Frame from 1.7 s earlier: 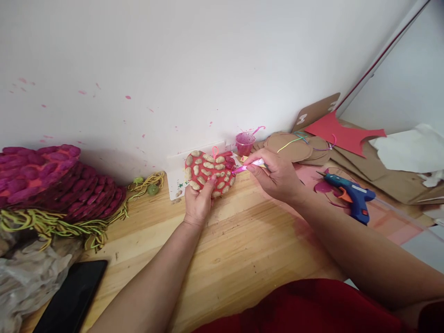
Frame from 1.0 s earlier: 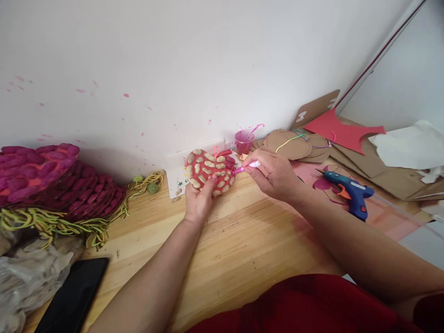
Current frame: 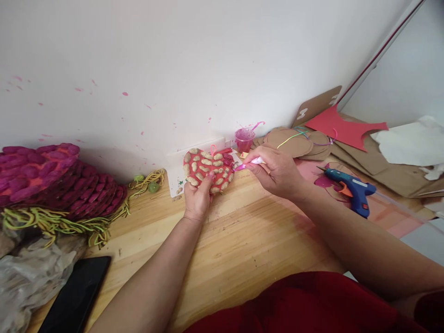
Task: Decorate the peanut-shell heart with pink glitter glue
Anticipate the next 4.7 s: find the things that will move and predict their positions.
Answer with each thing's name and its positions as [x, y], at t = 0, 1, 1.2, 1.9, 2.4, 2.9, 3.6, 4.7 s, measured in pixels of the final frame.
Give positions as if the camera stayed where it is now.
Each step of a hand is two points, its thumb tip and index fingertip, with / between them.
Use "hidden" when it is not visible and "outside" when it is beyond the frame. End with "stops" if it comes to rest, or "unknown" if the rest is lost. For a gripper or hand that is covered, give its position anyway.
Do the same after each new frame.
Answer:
pink and white brush applicator: [248, 164] [252, 158] [251, 159] [253, 157] [256, 156] [254, 156] [261, 150] [258, 152]
left hand: [216, 170]/[214, 173] [215, 169]/[210, 170] [213, 170]/[209, 171] [213, 171]/[207, 174] [215, 171]/[209, 169] [215, 171]/[210, 168] [213, 171]/[206, 177] [209, 168]/[204, 184]
right hand: [247, 164]/[245, 166] [253, 155]/[252, 158] [255, 153]/[253, 156] [256, 149]/[255, 153] [258, 149]/[256, 153] [258, 151]/[256, 155] [262, 142]/[261, 148] [265, 141]/[262, 149]

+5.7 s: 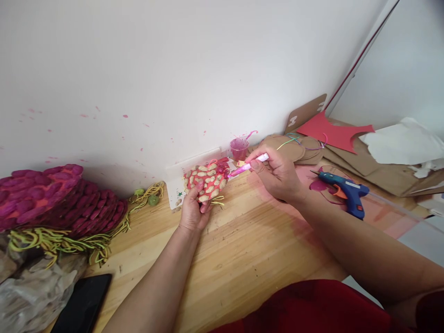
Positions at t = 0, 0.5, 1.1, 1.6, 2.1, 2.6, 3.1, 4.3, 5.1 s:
pink and white brush applicator: [248, 166] [248, 167] [248, 165] [247, 165] [246, 169] [241, 179] [248, 166] [253, 158] [253, 157]
right hand: [252, 160]/[250, 164] [251, 159]/[249, 164] [251, 157]/[249, 163] [252, 156]/[250, 161] [248, 167]/[245, 170] [239, 182]/[235, 183] [249, 167]/[246, 169] [256, 150]/[254, 157] [258, 147]/[254, 156]

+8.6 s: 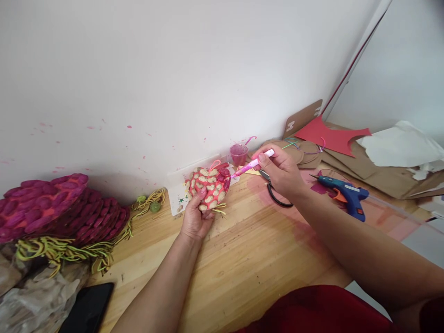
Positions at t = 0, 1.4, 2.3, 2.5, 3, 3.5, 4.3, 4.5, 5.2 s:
left hand: [207, 186]/[204, 195] [207, 187]/[206, 193] [211, 187]/[203, 180] [211, 188]/[205, 180] [214, 189]/[208, 181] [215, 189]/[211, 182] [211, 189]/[206, 180] [211, 188]/[205, 178] [209, 187]/[204, 185]
right hand: [257, 155]/[254, 160] [256, 155]/[254, 160] [254, 158]/[252, 161] [253, 159]/[251, 162] [251, 162]/[249, 165] [252, 164]/[249, 167] [253, 159]/[250, 162] [253, 157]/[252, 160] [257, 153]/[254, 158]

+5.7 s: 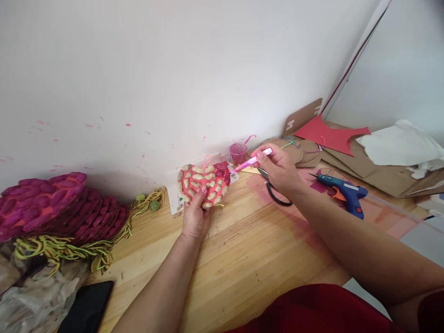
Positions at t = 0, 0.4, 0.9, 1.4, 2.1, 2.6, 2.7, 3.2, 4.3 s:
pink and white brush applicator: [253, 161] [253, 161] [252, 161] [251, 161] [260, 144] [240, 143] [240, 142] [250, 137] [244, 166]
left hand: [207, 186]/[205, 187] [208, 185]/[205, 185] [208, 185]/[205, 185] [209, 185]/[204, 181] [210, 183]/[209, 177] [210, 184]/[209, 177] [209, 183]/[209, 178] [210, 184]/[210, 177] [223, 189]/[220, 180]
right hand: [256, 152]/[254, 157] [257, 151]/[255, 157] [255, 153]/[254, 158] [253, 154]/[254, 159] [261, 135]/[262, 140] [236, 145]/[241, 147] [236, 145]/[241, 147] [249, 131]/[249, 135] [247, 164]/[245, 163]

